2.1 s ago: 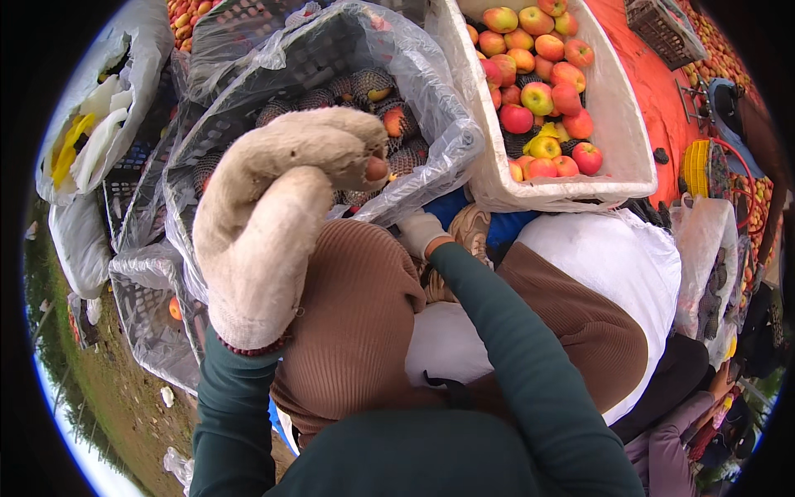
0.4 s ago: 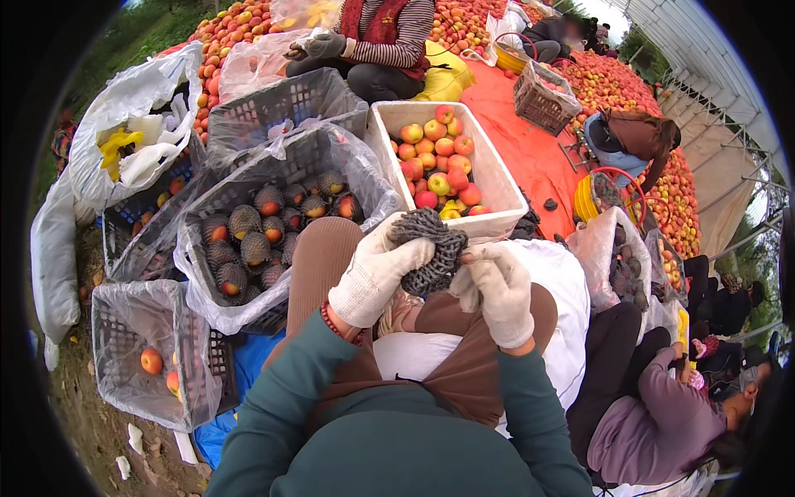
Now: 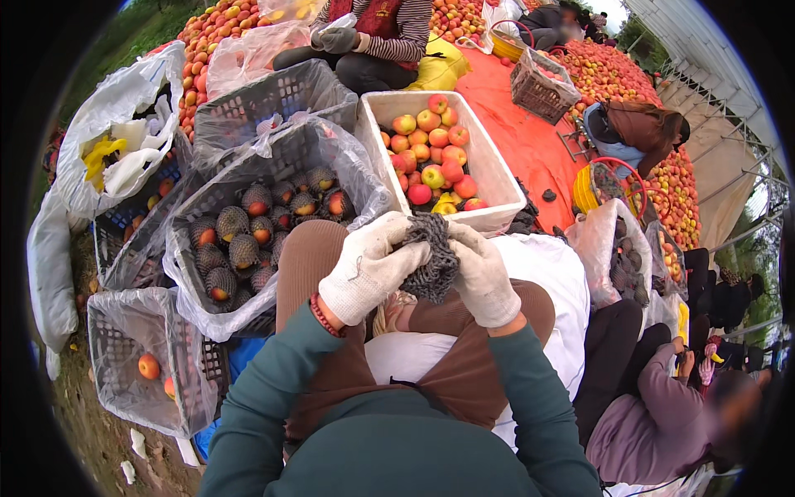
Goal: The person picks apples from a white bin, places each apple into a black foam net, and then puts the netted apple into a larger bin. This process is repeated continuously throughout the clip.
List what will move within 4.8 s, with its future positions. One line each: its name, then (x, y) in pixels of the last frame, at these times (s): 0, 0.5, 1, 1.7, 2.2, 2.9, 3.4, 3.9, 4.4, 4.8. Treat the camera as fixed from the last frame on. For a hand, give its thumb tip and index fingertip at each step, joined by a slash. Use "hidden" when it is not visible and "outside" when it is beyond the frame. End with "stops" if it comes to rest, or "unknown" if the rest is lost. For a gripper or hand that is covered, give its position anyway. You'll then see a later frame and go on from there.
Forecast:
red apple: (452, 170) (452, 170) (452, 170) (452, 170) (452, 171) (389, 189) (390, 224) (403, 252) (402, 267) (429, 309)
black foam net: (429, 256) (426, 244) (434, 253) (378, 253) (351, 211) (406, 233) (407, 264) (380, 233) (378, 248) (426, 276)
left hand: (422, 251)/(427, 237) (429, 224)/(428, 210) (396, 252)/(434, 236) (374, 190)/(392, 190) (326, 173)/(345, 176) (347, 166)/(392, 168) (332, 199)/(389, 196) (370, 252)/(398, 230) (379, 269)/(402, 247) (372, 307)/(418, 290)
right hand: (446, 243)/(430, 230) (451, 221)/(442, 213) (462, 201)/(446, 202) (390, 225)/(381, 217) (448, 175)/(458, 163) (471, 179)/(448, 184) (376, 285)/(372, 244) (427, 272)/(438, 217) (431, 278)/(429, 232) (381, 353)/(380, 304)

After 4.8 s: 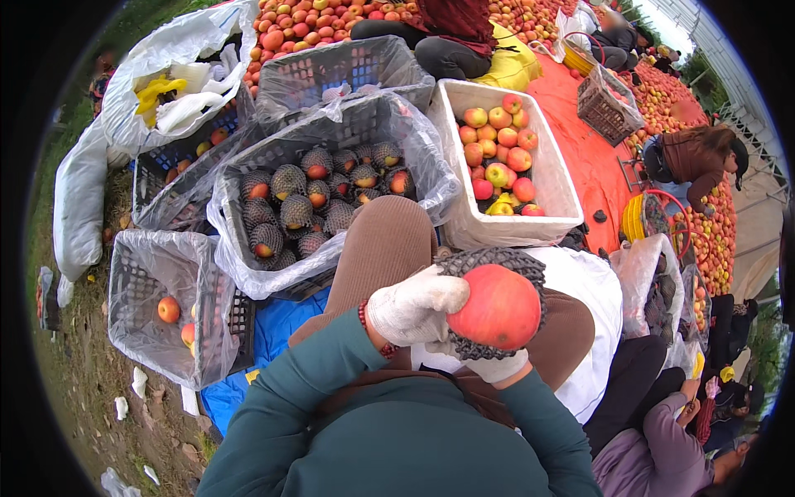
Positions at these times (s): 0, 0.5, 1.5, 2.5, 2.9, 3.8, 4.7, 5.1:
red apple: (494, 307) (417, 146) (345, 190) stops
black foam net: (492, 273) (427, 162) (345, 190) stops
black foam net: hidden hidden hidden (538, 260) (497, 309) (502, 260) (517, 225) (456, 129)
left hand: (451, 296)/(491, 286) (418, 161)/(410, 117) (329, 169)/(329, 155) (537, 229)/(544, 201) (495, 289)/(501, 269) (503, 227)/(503, 218) (526, 194)/(535, 205) (444, 113)/(453, 116)
right hand: (431, 341)/(441, 292) (452, 219)/(459, 207) (580, 257)/(585, 255) (576, 242)/(578, 209) (533, 280)/(529, 247) (516, 230)/(514, 217) (484, 195)/(470, 191) (496, 167)/(500, 161)

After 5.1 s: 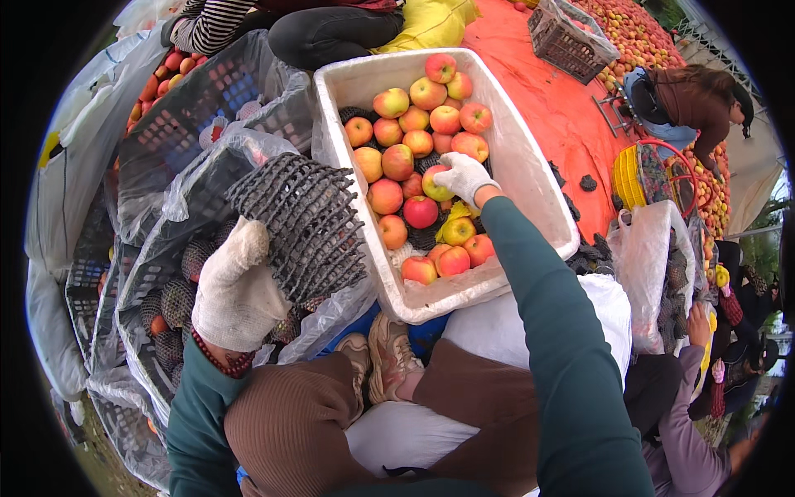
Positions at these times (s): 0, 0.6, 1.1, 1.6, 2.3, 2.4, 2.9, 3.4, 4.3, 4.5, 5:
yellow-green apple: (437, 183) (445, 187) (392, 429) outside (190, 337) (196, 309) (230, 232) (243, 210) stops
black foam net: (302, 226) (284, 193) (390, 457) outside (193, 341) (199, 311) (232, 235) (241, 208) stops
black foam net: hidden hidden hidden hidden hidden hidden hidden (578, 256) (508, 426) (483, 485) outside
left hand: (251, 222)/(297, 183) (350, 255)/(329, 189) outside/(382, 445) outside (191, 340)/(170, 315) (200, 313)/(181, 285) (226, 239)/(228, 207) (237, 237)/(239, 212) (479, 446)/(502, 377) outside/(489, 457) outside
right hand: (438, 174)/(444, 159) (464, 165)/(438, 159) (513, 353)/(463, 312) outside/(407, 490) (445, 400)/(446, 395) (484, 368)/(485, 366) (560, 284)/(560, 290) (588, 245)/(587, 242) (557, 425)/(569, 390) (496, 454)/(506, 447) (515, 481)/(497, 468)

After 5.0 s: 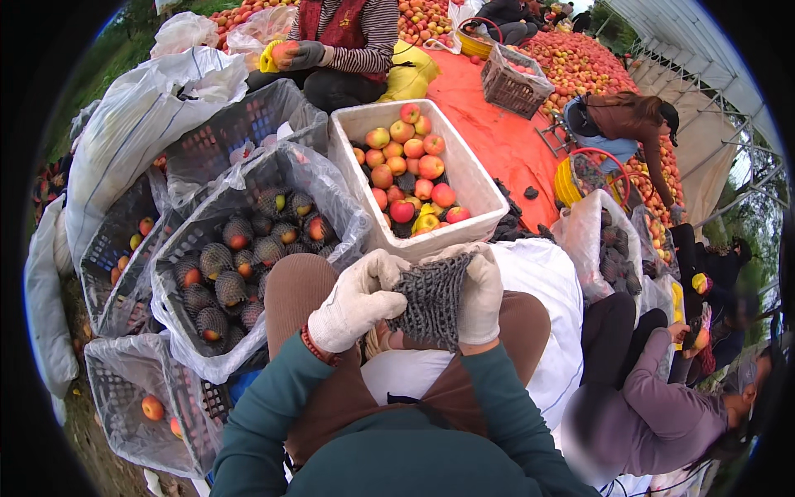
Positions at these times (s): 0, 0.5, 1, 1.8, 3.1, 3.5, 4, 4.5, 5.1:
red-orange apple: (443, 195) (443, 195) (443, 195) (441, 192) (414, 352) (319, 230) (287, 222) (290, 225) (294, 228)
black foam net: (431, 299) (437, 295) (447, 303) (340, 156) (415, 301) (321, 231) (288, 221) (291, 224) (294, 228)
left hand: (401, 304)/(392, 285) (421, 293)/(424, 270) (422, 308)/(444, 301) (298, 168)/(315, 153) (349, 370)/(410, 298) (317, 236)/(298, 190) (282, 229)/(286, 203) (288, 239)/(289, 209) (435, 199)/(443, 158)
right hand: (470, 258)/(456, 250) (470, 246)/(464, 244) (452, 238)/(443, 244) (440, 194)/(446, 181) (405, 345)/(395, 303) (350, 296)/(358, 286) (553, 215)/(551, 217) (507, 228)/(511, 224) (532, 213)/(526, 206)

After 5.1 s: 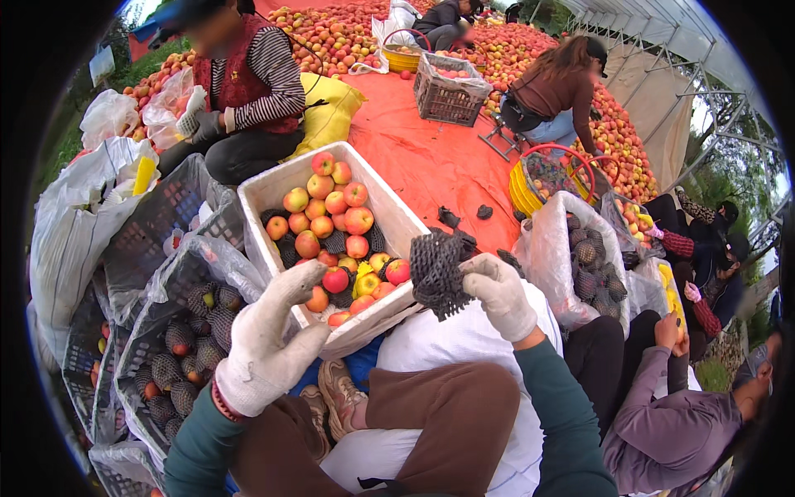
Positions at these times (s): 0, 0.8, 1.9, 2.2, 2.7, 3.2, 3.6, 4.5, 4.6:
large red apple: (359, 220) (359, 220) (359, 220) (359, 220) (353, 227) (354, 231) (311, 329) (320, 428) (295, 395)
black foam net: (441, 271) (366, 442) (382, 414) (299, 324) (322, 333) (311, 318) (270, 323) (341, 404) (302, 399)
left hand: (313, 328)/(308, 273) (336, 442)/(351, 425) (352, 431)/(382, 394) (330, 346)/(319, 312) (341, 329)/(342, 317) (343, 339)/(326, 299) (291, 357)/(290, 293) (301, 450)/(303, 386) (305, 413)/(269, 361)
right hand: (467, 282)/(459, 271) (369, 423)/(351, 402) (383, 381)/(370, 373) (370, 218)/(374, 214) (350, 223)/(367, 214) (380, 218)/(361, 213) (333, 364)/(352, 286) (376, 435)/(391, 434) (321, 450)/(332, 448)

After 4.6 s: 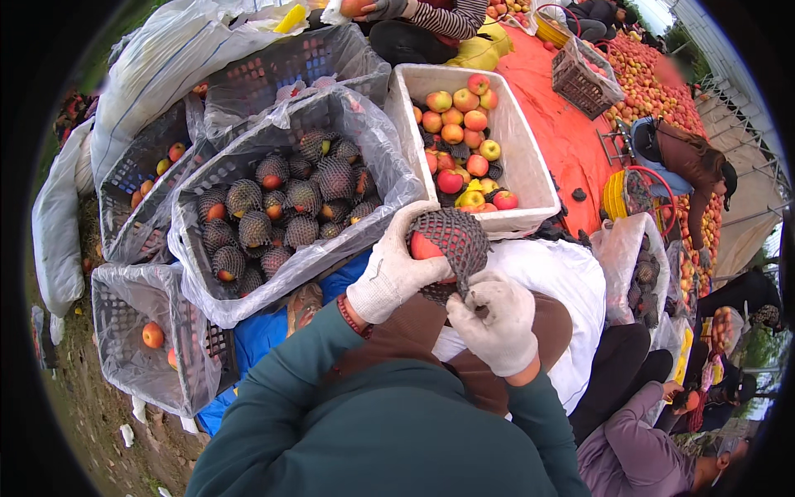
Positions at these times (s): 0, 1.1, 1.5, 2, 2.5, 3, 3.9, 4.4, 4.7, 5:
large red apple: (441, 246) (284, 166) (290, 171) (310, 165) stops
black foam net: (452, 250) (291, 164) (292, 166) (306, 166) stops
black foam net: hidden (582, 217) (563, 238) (565, 216) (545, 261) (491, 294) (504, 303) (502, 297) (487, 297) (486, 284)
left hand: (447, 264)/(431, 207) (293, 166)/(274, 154) (287, 177)/(274, 149) (410, 219)/(422, 211) (551, 255)/(556, 234) (478, 268)/(486, 258) (488, 271)/(520, 271) (505, 288)/(518, 275) (486, 277)/(496, 278) (476, 257)/(488, 261)
right hand: (450, 302)/(474, 300) (572, 231)/(568, 231) (572, 235)/(574, 233) (588, 220)/(579, 220) (565, 260)/(563, 244) (511, 289)/(512, 272) (524, 275)/(515, 268) (524, 316)/(536, 296) (526, 302)/(522, 291) (526, 289)/(519, 282)

